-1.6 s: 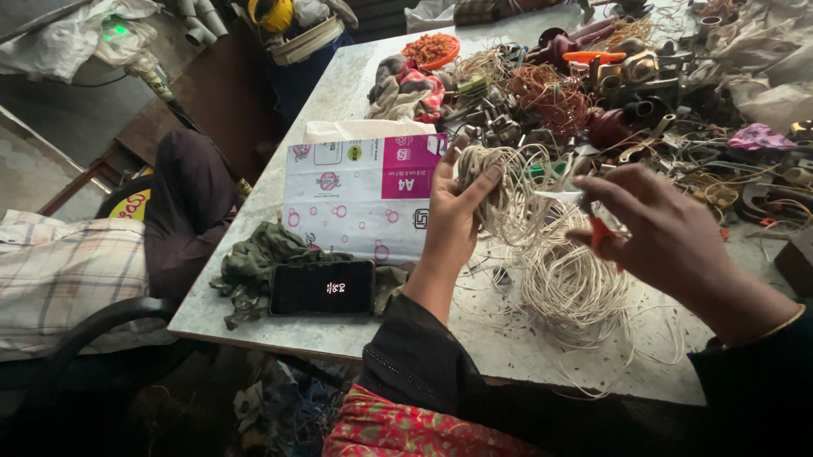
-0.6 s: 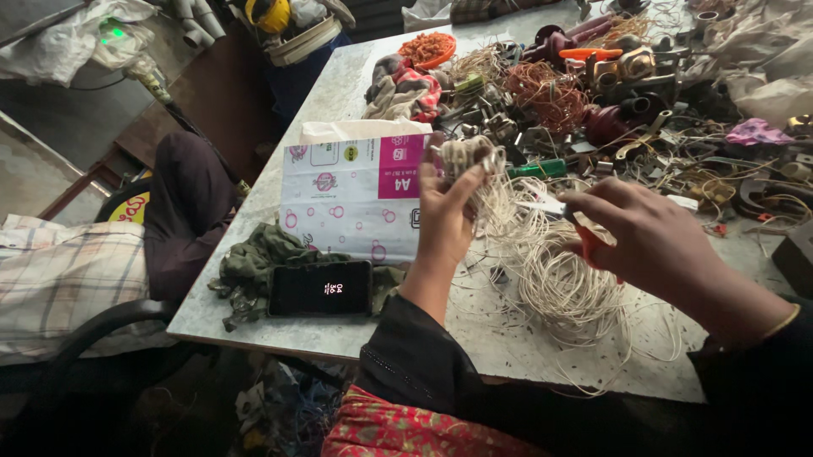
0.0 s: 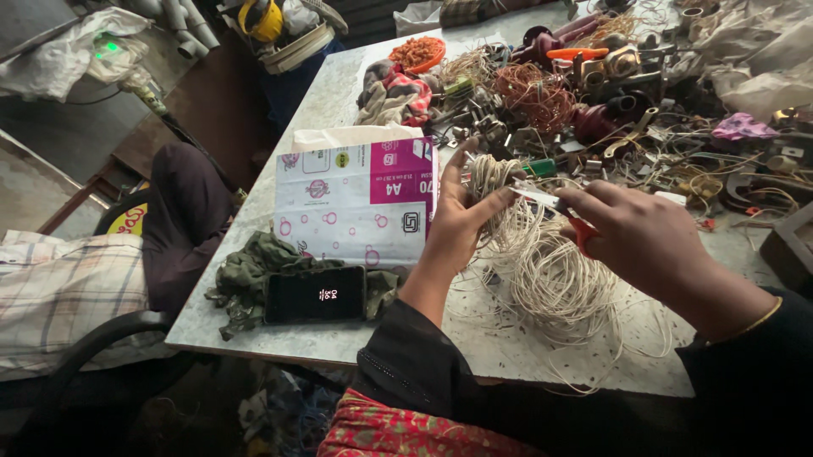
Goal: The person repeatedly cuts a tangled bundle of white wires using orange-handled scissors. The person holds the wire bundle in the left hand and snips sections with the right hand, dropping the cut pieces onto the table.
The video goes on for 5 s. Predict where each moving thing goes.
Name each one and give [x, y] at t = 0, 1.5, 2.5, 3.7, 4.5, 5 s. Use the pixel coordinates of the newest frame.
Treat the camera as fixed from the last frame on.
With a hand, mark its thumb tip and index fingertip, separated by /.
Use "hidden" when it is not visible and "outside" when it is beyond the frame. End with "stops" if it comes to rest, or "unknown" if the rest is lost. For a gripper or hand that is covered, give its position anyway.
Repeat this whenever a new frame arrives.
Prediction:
orange-handled scissors: [564, 213] [563, 230] [595, 204] [562, 250] [590, 215] [685, 162]
tangled bundle of white wires: [495, 183] [499, 190] [487, 178] [450, 170] [547, 198] [486, 177]
left hand: [505, 192]/[475, 140] [522, 198]/[486, 137] [496, 182]/[465, 136] [421, 179]/[410, 134] [552, 221]/[532, 151] [500, 184]/[470, 141]
right hand: [566, 231]/[563, 201] [538, 276]/[553, 216] [562, 220]/[570, 199] [545, 274]/[548, 255] [559, 234]/[570, 214] [636, 172]/[657, 165]

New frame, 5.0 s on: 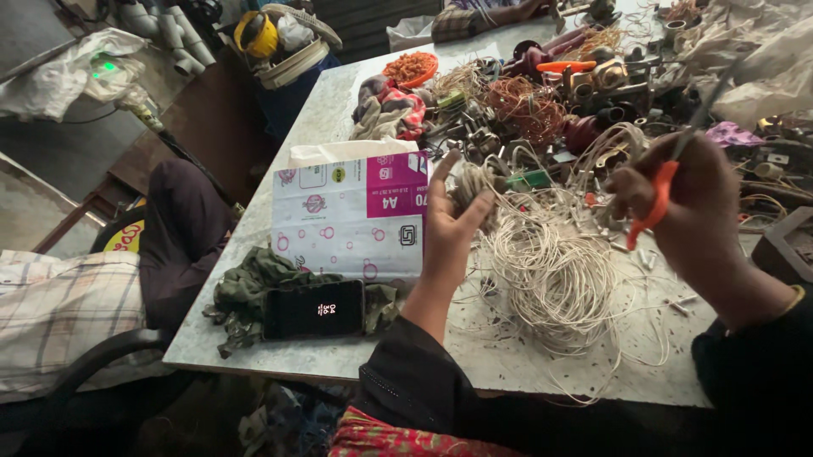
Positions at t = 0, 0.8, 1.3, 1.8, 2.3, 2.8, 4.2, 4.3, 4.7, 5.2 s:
orange-handled scissors: [668, 170] [600, 199] [563, 226] [535, 244] [598, 209] [595, 211] [581, 226] [582, 226] [588, 222] [601, 212]
tangled bundle of white wires: [475, 188] [453, 185] [471, 191] [473, 190] [486, 197] [512, 211] [536, 225] [530, 223] stops
left hand: [489, 194]/[458, 152] [462, 183]/[433, 149] [477, 195]/[447, 148] [461, 191]/[433, 153] [516, 206]/[469, 141] [545, 238]/[545, 221] [543, 244]/[550, 211] [546, 243]/[554, 218] [544, 240]/[552, 226] [541, 234]/[552, 230]
right hand: [621, 180]/[641, 173] [575, 228]/[595, 210] [538, 247]/[543, 233] [516, 267]/[518, 251] [566, 217]/[585, 196] [566, 223]/[581, 200] [555, 241]/[563, 216] [553, 243]/[564, 218] [554, 238]/[569, 213] [566, 225]/[579, 201]

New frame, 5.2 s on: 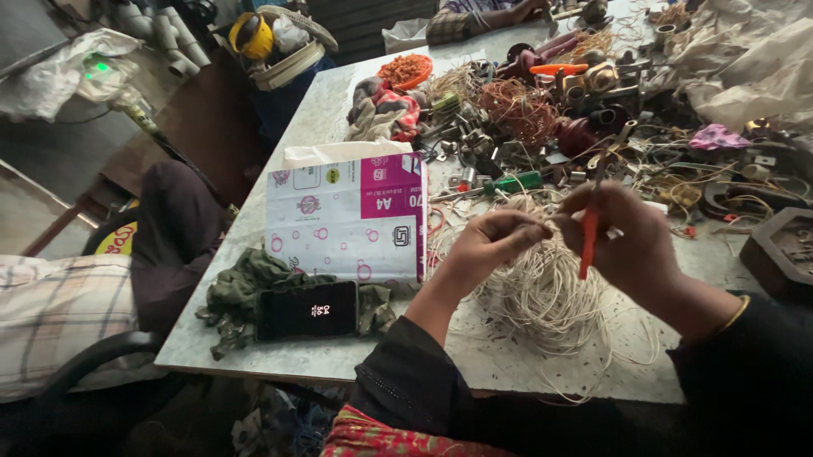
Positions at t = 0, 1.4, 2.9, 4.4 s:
orange-handled scissors: [592, 213] [553, 232] [606, 193] [586, 206]
tangled bundle of white wires: [521, 218] [502, 207] [474, 197] [510, 228]
left hand: [533, 234]/[544, 231] [524, 219]/[528, 212] [473, 200]/[461, 154] [535, 234]/[539, 214]
right hand: [557, 226]/[570, 203] [521, 253]/[541, 239] [567, 212]/[576, 188] [557, 222]/[558, 207]

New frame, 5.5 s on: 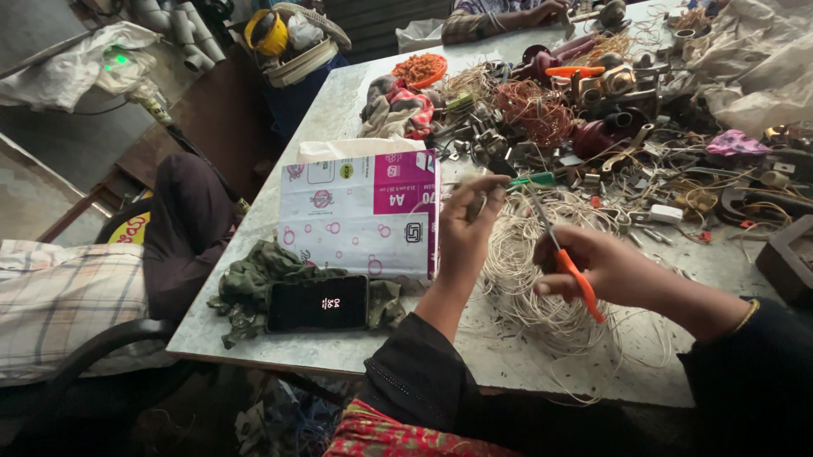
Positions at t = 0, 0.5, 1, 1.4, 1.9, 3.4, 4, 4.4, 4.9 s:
orange-handled scissors: [560, 254] [561, 255] [564, 249] [567, 243] [565, 239] [569, 236] [615, 197] [595, 210] [590, 227]
tangled bundle of white wires: [485, 203] [495, 207] [509, 216] [509, 212] [509, 213] [509, 206] [507, 218] [519, 233] [509, 232]
left hand: [503, 193]/[505, 180] [511, 197]/[516, 184] [528, 211]/[536, 201] [528, 210]/[535, 198] [528, 210]/[536, 196] [500, 200]/[499, 150] [522, 211]/[516, 167] [530, 213]/[538, 204] [530, 216]/[533, 208]
right hand: [538, 291]/[542, 267] [557, 285]/[550, 283] [567, 269]/[547, 274] [563, 254]/[553, 270] [546, 257]/[549, 260] [544, 268]/[529, 225] [581, 216]/[572, 201] [564, 229]/[562, 212] [558, 236]/[563, 212]

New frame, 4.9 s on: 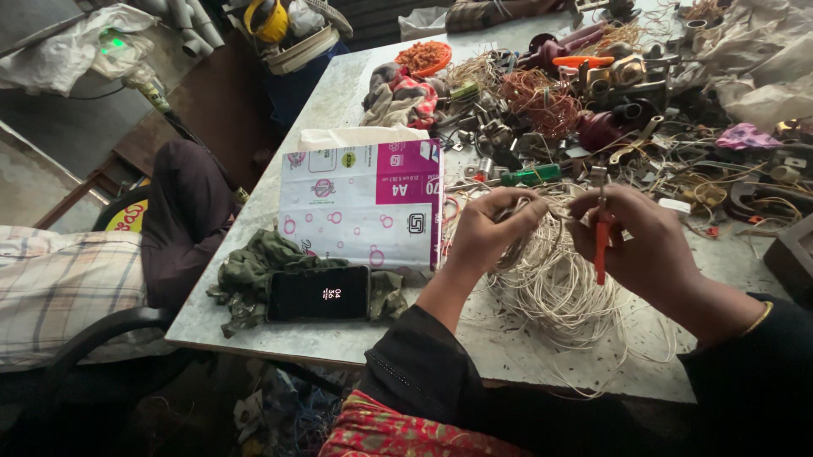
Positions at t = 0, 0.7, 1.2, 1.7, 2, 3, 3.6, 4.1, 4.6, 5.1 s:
orange-handled scissors: [602, 222] [635, 199] [579, 238] [575, 237] [571, 241] [660, 174] [644, 186] [611, 202] [642, 182] [611, 205]
tangled bundle of white wires: [518, 226] [538, 239] [509, 220] [519, 223] [526, 223] [508, 207] [504, 185] [560, 212] [546, 198] [554, 209]
left hand: [540, 210]/[543, 202] [560, 232]/[562, 223] [532, 200]/[533, 194] [542, 211]/[541, 200] [546, 214]/[544, 204] [495, 182]/[499, 158] [480, 187]/[486, 143] [563, 242]/[560, 172] [541, 209]/[530, 156] [558, 231]/[552, 167]
right hand: [569, 231]/[575, 206] [594, 216]/[599, 197] [548, 282]/[568, 242] [544, 281]/[585, 242] [541, 282]/[576, 252] [619, 184]/[625, 183] [600, 204]/[601, 186] [579, 220]/[582, 201] [600, 194]/[608, 171] [577, 222]/[586, 197]

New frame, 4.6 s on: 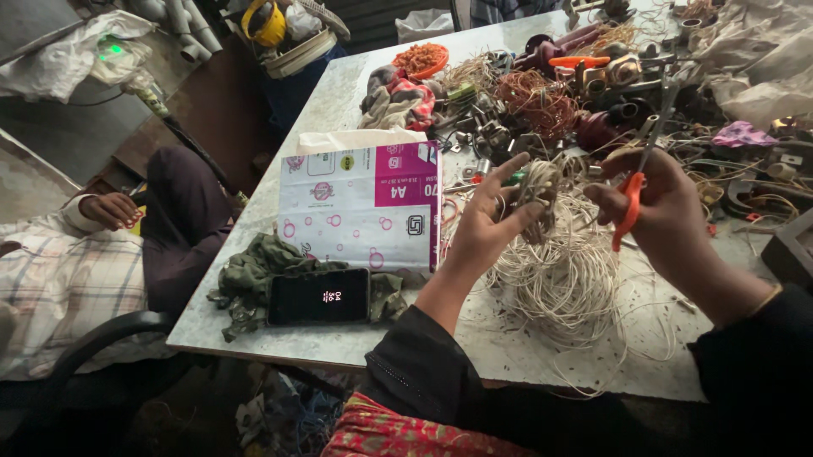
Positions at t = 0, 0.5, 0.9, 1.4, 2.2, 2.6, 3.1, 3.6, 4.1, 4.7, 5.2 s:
orange-handled scissors: [636, 180] [606, 204] [633, 187] [603, 205] [580, 226] [574, 222] [571, 231] [574, 227] [575, 222] [579, 233] [574, 232]
tangled bundle of white wires: [541, 198] [550, 209] [540, 200] [539, 206] [533, 199] [528, 209] [533, 210] [526, 189] [524, 187] [531, 190] [540, 196]
left hand: [537, 209]/[525, 157] [554, 230]/[547, 167] [526, 209]/[527, 162] [538, 208]/[527, 163] [535, 205]/[524, 158] [540, 208]/[544, 188] [547, 218]/[549, 204] [525, 204]/[513, 155] [523, 202]/[512, 152] [533, 206]/[515, 156] [552, 220]/[533, 158]
right hand: [595, 193]/[603, 170] [573, 221]/[582, 196] [595, 204]/[603, 187] [570, 223]/[580, 201] [562, 248]/[579, 212] [553, 252]/[574, 211] [545, 264]/[574, 228] [543, 263]/[592, 239] [551, 256]/[581, 235] [543, 269]/[575, 234] [546, 270]/[588, 239]

